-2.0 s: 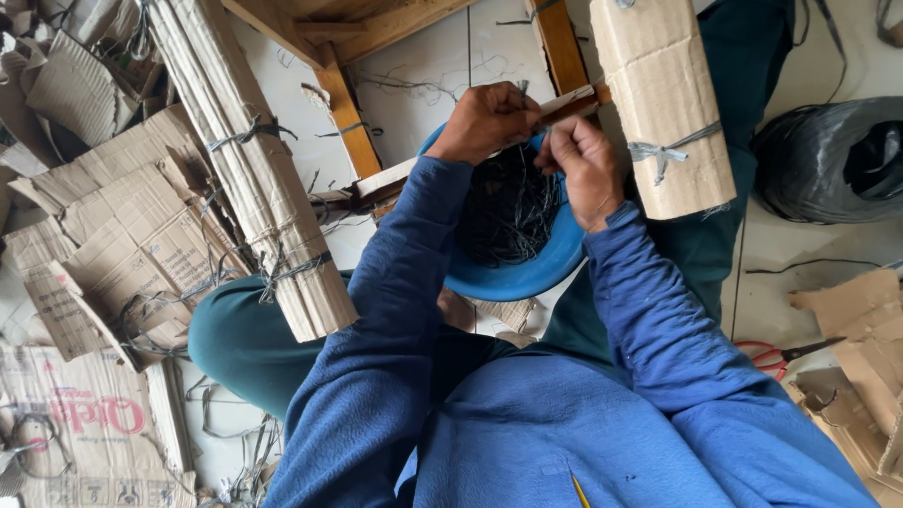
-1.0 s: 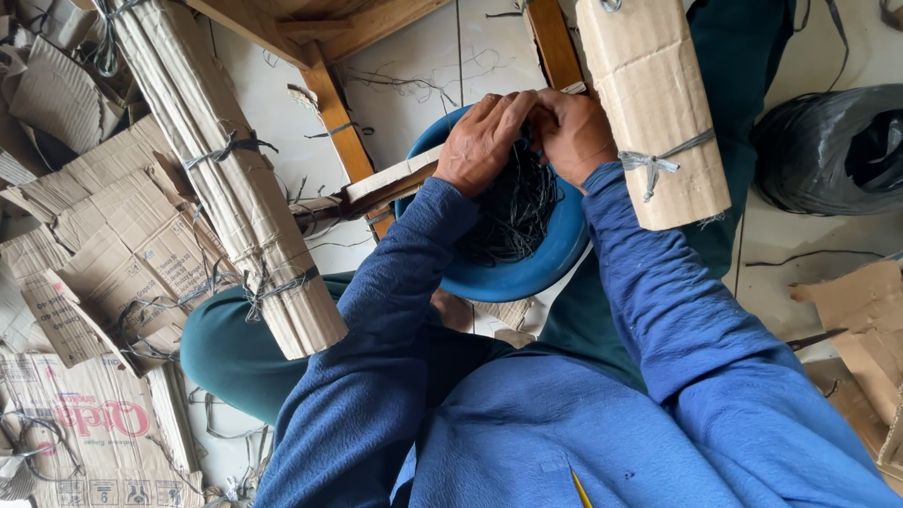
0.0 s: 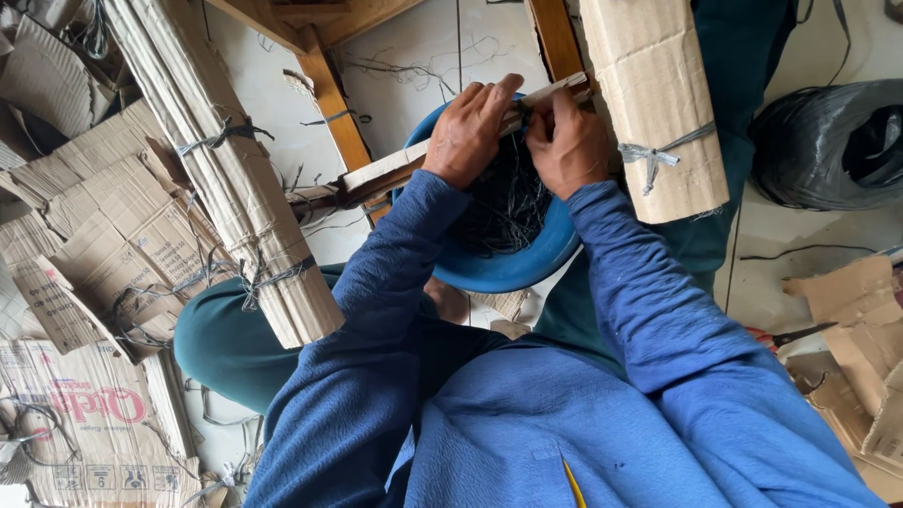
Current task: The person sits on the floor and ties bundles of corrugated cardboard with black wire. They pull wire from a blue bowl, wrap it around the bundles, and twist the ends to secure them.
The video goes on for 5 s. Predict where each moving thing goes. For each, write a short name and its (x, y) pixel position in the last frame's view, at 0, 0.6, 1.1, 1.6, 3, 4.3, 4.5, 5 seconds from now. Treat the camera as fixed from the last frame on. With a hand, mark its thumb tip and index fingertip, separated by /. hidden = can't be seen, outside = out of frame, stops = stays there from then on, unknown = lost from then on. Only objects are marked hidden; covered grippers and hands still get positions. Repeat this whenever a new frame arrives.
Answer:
long black tie string: hidden hidden hidden hidden hidden (498, 161) (499, 166) (466, 197)
left hand: (495, 101)/(513, 79) (502, 98)/(491, 110) (515, 90)/(508, 101) (502, 125)/(499, 118) (477, 213)/(476, 216) (457, 202)/(456, 198) (469, 184)/(467, 181) (440, 167)/(448, 166)
right hand: (538, 118)/(539, 111) (529, 125)/(543, 125) (530, 136)/(539, 139) (557, 163)/(550, 167) (488, 208)/(497, 214) (505, 189)/(502, 192) (510, 181)/(510, 159) (460, 226)/(454, 229)

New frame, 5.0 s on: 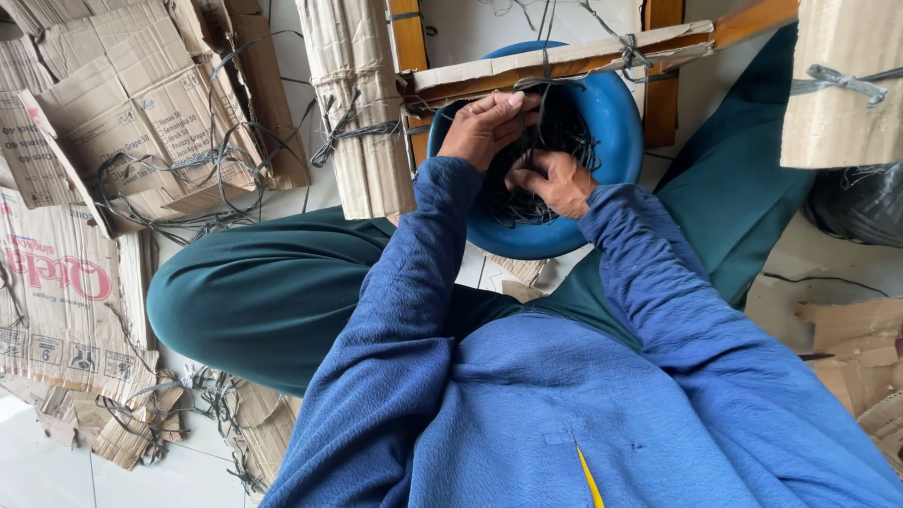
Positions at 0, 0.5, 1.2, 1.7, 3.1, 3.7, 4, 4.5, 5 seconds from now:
long black tie string: (536, 141) (589, 126) (584, 121) (574, 126) (589, 115) (671, 129) (612, 128) (602, 109) (584, 101)
left hand: (521, 99)/(528, 101) (560, 134)/(563, 159) (503, 107)/(508, 122) (508, 112)/(509, 107) (506, 99)/(503, 119) (498, 101)/(492, 109) (615, 127)/(616, 127) (528, 91)/(528, 113) (492, 74)/(508, 75)
right hand: (518, 171)/(510, 174) (613, 107)/(587, 101) (629, 101)/(603, 108) (585, 117)/(570, 127) (714, 93)/(680, 111) (780, 131)/(757, 120) (617, 121)/(600, 152) (719, 93)/(685, 129) (709, 97)/(676, 127)

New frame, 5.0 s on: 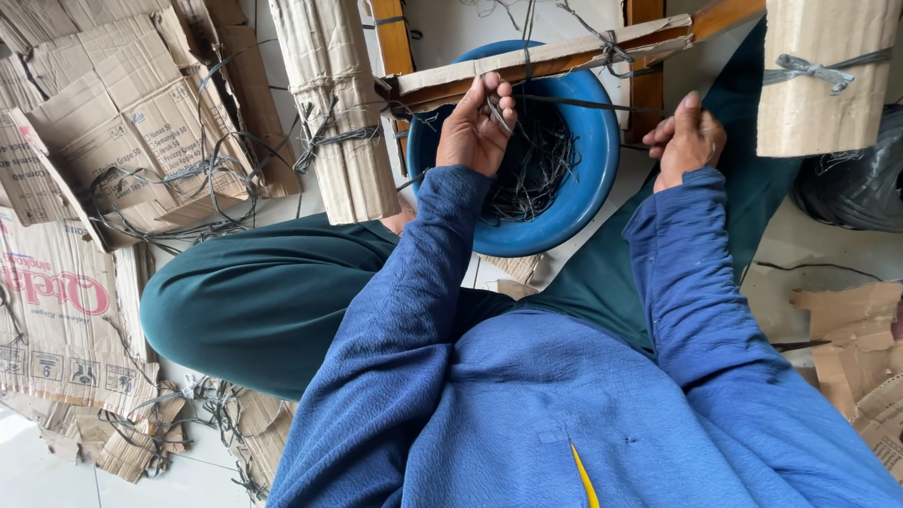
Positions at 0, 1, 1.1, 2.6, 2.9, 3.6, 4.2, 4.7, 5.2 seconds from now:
long black tie string: (571, 103) (563, 94) (563, 98) (547, 119) (553, 120) (566, 128) (548, 129) stops
left hand: (479, 80)/(495, 80) (508, 69)/(496, 45) (509, 68)/(497, 45) (549, 123)/(548, 110) (550, 123)/(551, 108) (561, 123)/(552, 130) (546, 116)/(540, 135) (549, 125)/(547, 133) (551, 131)/(546, 140)
right hand: (696, 95)/(665, 125) (662, 94)/(636, 127) (655, 95)/(632, 131) (552, 126)/(554, 126) (564, 121)/(568, 137) (611, 104)/(588, 141) (541, 140)/(546, 142) (540, 141)/(549, 149) (558, 131)/(555, 156)

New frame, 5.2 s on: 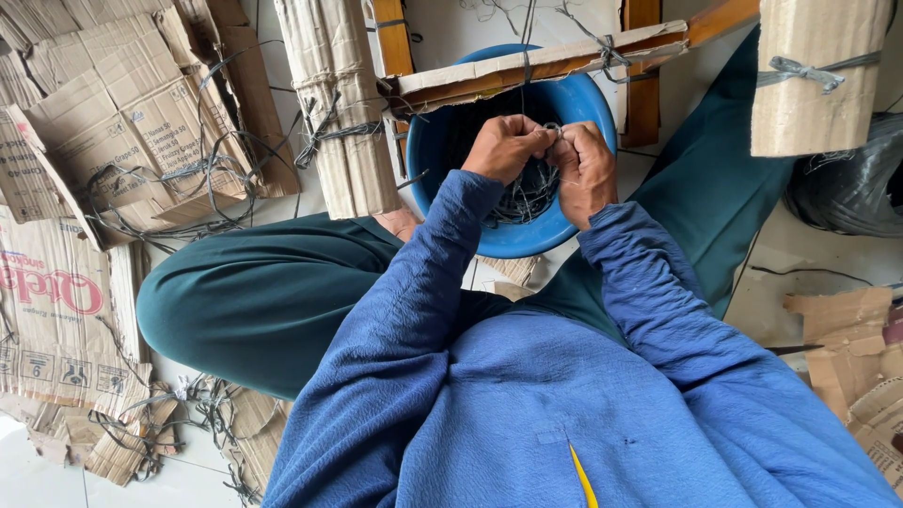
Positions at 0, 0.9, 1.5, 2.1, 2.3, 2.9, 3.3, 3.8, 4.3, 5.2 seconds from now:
long black tie string: (552, 131) (550, 136) (544, 152) (536, 132) (541, 127) (547, 121) (543, 121) (551, 121) (553, 122) (545, 117)
left hand: (553, 133)/(547, 142) (560, 140)/(554, 147) (546, 165)/(539, 164) (537, 142)/(533, 150) (539, 138)/(537, 146) (545, 134)/(540, 135) (548, 132)/(543, 133) (553, 126)/(552, 133) (552, 123)/(554, 128) (547, 121)/(541, 129)
right hand: (560, 133)/(556, 157) (558, 134)/(547, 148) (555, 138)/(549, 155) (574, 126)/(579, 115) (557, 130)/(550, 128) (561, 129)/(555, 123) (562, 126)/(551, 119) (563, 125)/(560, 120) (565, 125)/(561, 124) (556, 128)/(554, 127)

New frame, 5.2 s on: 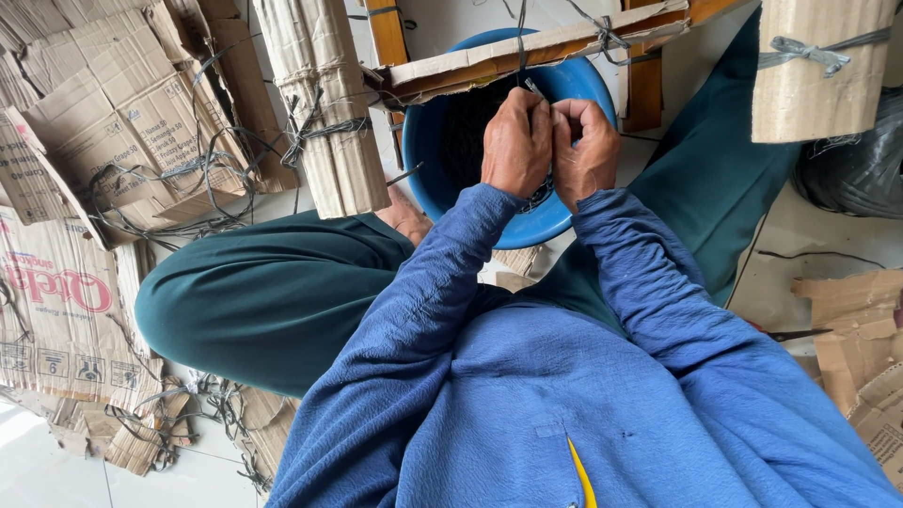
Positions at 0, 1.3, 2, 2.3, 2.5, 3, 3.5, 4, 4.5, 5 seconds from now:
long black tie string: (545, 102) (557, 114) (546, 119) (547, 122) (556, 115) (561, 113) (546, 118) (543, 110) (541, 110) (554, 136)
left hand: (546, 106)/(541, 115) (547, 101)/(548, 115) (539, 106)/(530, 97) (542, 107)/(532, 101) (533, 99)/(520, 94) (550, 117)/(541, 120) (559, 128)/(543, 133) (542, 114)/(542, 120) (542, 108)/(545, 121) (561, 144)/(551, 144)
right hand: (557, 113)/(555, 112) (569, 114)/(562, 84) (625, 102)/(635, 69) (553, 119)/(556, 140) (585, 101)/(579, 131) (595, 105)/(576, 102) (544, 135)/(536, 119) (543, 131)/(541, 108) (549, 128)/(548, 122) (562, 122)/(558, 117)

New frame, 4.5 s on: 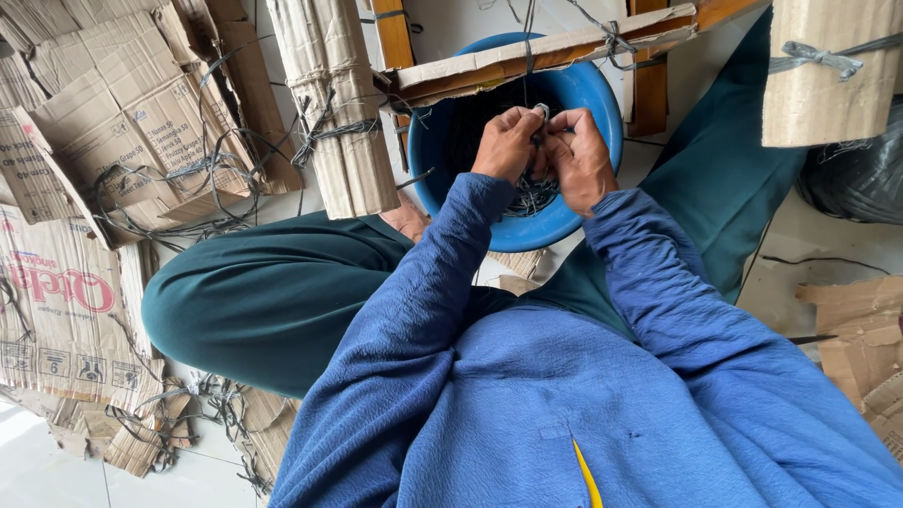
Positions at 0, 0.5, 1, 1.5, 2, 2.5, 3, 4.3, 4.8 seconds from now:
long black tie string: (542, 116) (555, 141) (543, 131) (540, 126) (547, 121) (549, 117) (553, 117) (549, 123) (549, 128)
left hand: (543, 114)/(546, 126) (561, 149)/(552, 149) (540, 136)/(541, 143) (541, 130)/(540, 139) (549, 125)/(546, 134) (554, 120)/(550, 129) (548, 114)/(547, 128) (546, 123)/(544, 136) (547, 126)/(548, 138)
right hand: (549, 134)/(549, 128) (563, 128)/(559, 122) (552, 124)/(552, 128) (550, 124)/(548, 126) (562, 127)/(558, 121) (566, 123)/(554, 118) (559, 121)/(551, 121) stops

